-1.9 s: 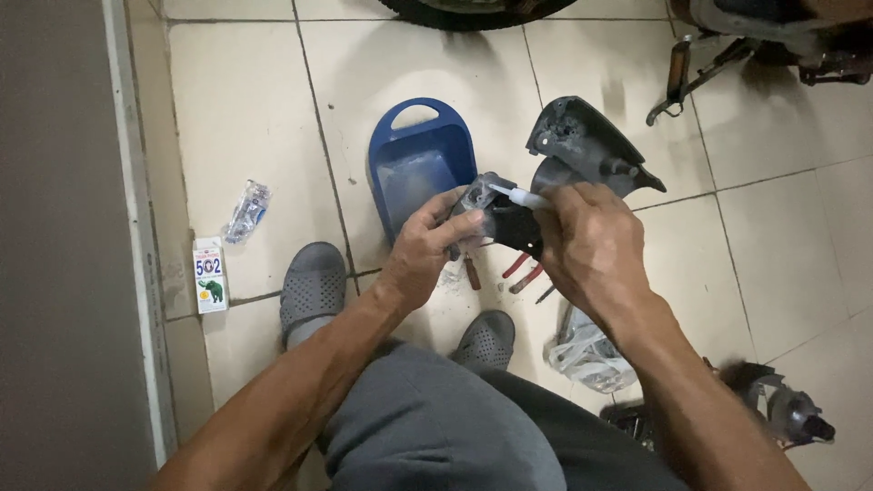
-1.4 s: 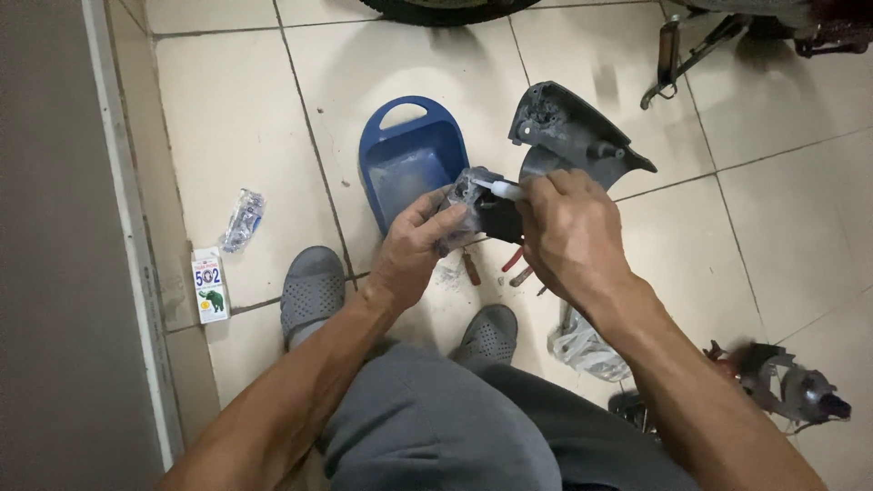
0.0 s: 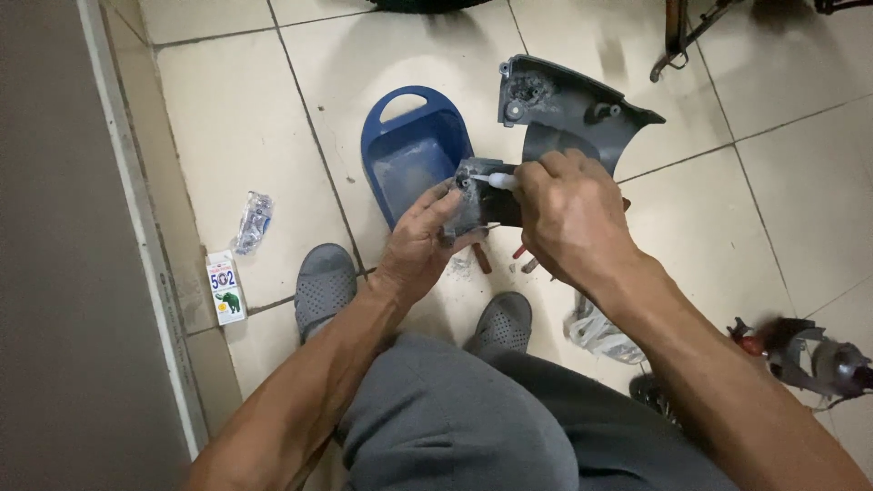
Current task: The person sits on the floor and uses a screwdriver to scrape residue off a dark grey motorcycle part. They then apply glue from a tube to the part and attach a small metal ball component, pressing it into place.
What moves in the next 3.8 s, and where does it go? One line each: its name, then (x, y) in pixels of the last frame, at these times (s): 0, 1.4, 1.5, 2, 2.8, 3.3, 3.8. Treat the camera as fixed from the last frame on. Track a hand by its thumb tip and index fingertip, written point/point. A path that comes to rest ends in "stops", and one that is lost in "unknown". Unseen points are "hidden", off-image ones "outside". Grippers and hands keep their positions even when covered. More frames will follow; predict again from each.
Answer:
dark grey motorcycle cover with indicator: (557, 139) (562, 145) (562, 146) (566, 145) (515, 147) (491, 106) (488, 74)
white glue tube: (502, 180) (506, 180) (504, 179) (503, 176) (730, 174) (669, 248) (619, 224)
left hand: (455, 189)/(462, 176) (458, 191)/(466, 178) (459, 191)/(467, 178) (459, 191)/(467, 177) (432, 189)/(440, 171) (417, 137)/(430, 127) (407, 102)/(414, 88)
right hand: (530, 186)/(523, 188) (529, 187)/(527, 188) (524, 185)/(524, 186) (523, 184)/(523, 183) (708, 191)/(717, 188) (664, 251)/(671, 249) (617, 232)/(620, 231)

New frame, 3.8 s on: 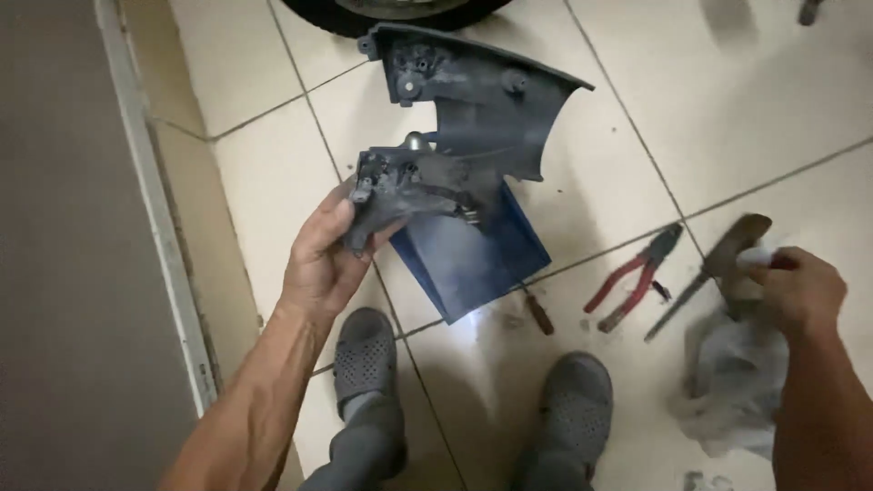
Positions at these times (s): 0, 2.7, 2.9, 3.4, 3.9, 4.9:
dark grey motorcycle cover with indicator: (464, 136) (458, 169) (489, 176) (540, 178) (535, 184) (513, 182)
white glue tube: (754, 256) (740, 280) stops
left hand: (349, 204)/(377, 171) (363, 227)/(377, 203) (400, 232)/(414, 209) (446, 245)/(450, 216) (447, 249)/(462, 228) (430, 251)/(451, 228)
right hand: (750, 269)/(759, 265) (799, 417)/(806, 407) (829, 409)/(838, 408) (490, 226)/(492, 224) (474, 209)/(474, 208) (460, 220)/(454, 220)

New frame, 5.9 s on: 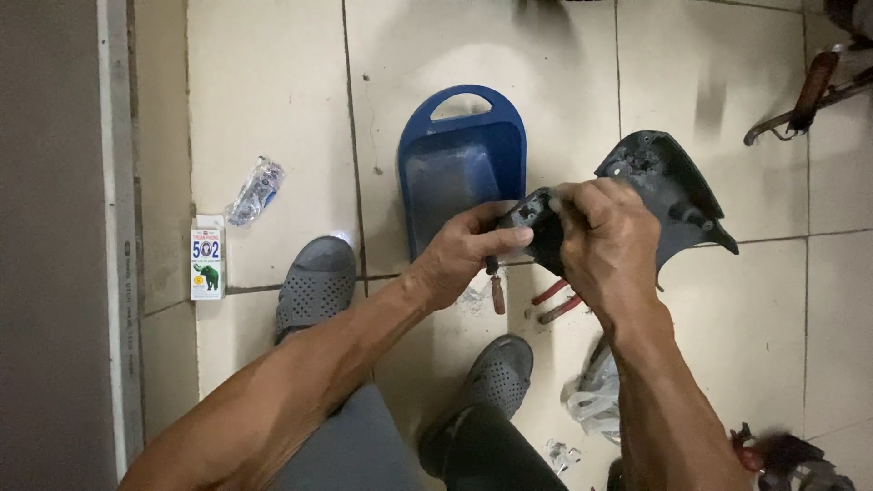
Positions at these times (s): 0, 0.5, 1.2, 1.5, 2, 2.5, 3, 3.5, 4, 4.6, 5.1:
dark grey motorcycle cover with indicator: (644, 200) (644, 200) (579, 207) (584, 204) (585, 205) (574, 220) (503, 213) (490, 206) (570, 232) (491, 237) (461, 224)
small red-handled screwdriver: (496, 291) (496, 291) (496, 291) (496, 291) (496, 291) (496, 291) (496, 291) (496, 291) (496, 291) (511, 285) (527, 279)
left hand: (537, 231)/(535, 212) (532, 232)/(532, 211) (492, 217)/(500, 212) (483, 209)/(495, 193) (484, 218)/(489, 204) (477, 209)/(491, 207) (417, 225)/(394, 206) (418, 228)/(410, 235) (465, 187)/(471, 213) (484, 229)/(470, 205) (429, 228)/(424, 208)
right hand: (554, 203)/(551, 200) (558, 210)/(548, 199) (675, 201)/(746, 166) (660, 203)/(678, 180) (653, 185)/(658, 171) (614, 229)/(624, 217) (557, 259)/(549, 223) (520, 250)/(526, 223) (613, 275)/(617, 254) (539, 321)/(561, 281) (516, 295)/(524, 298)

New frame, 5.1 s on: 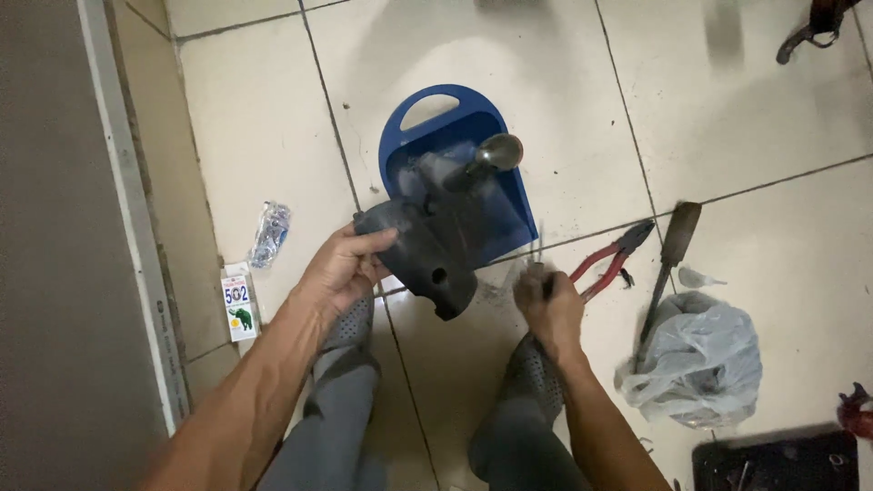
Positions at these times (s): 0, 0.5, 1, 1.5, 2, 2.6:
dark grey motorcycle cover with indicator: (434, 225) (448, 241) (451, 236) (444, 214) (647, 175) hidden
small red-handled screwdriver: (540, 266) (504, 233) (564, 248) (618, 323) (641, 383) outside
left hand: (401, 236)/(396, 218) (422, 247)/(420, 230) (425, 237)/(421, 229) (402, 239)/(399, 222) (685, 349)/(661, 283) unknown
right hand: (527, 285)/(539, 286) (504, 249)/(507, 241) (568, 253)/(572, 238) (610, 319)/(614, 325) (556, 402)/(677, 283) outside

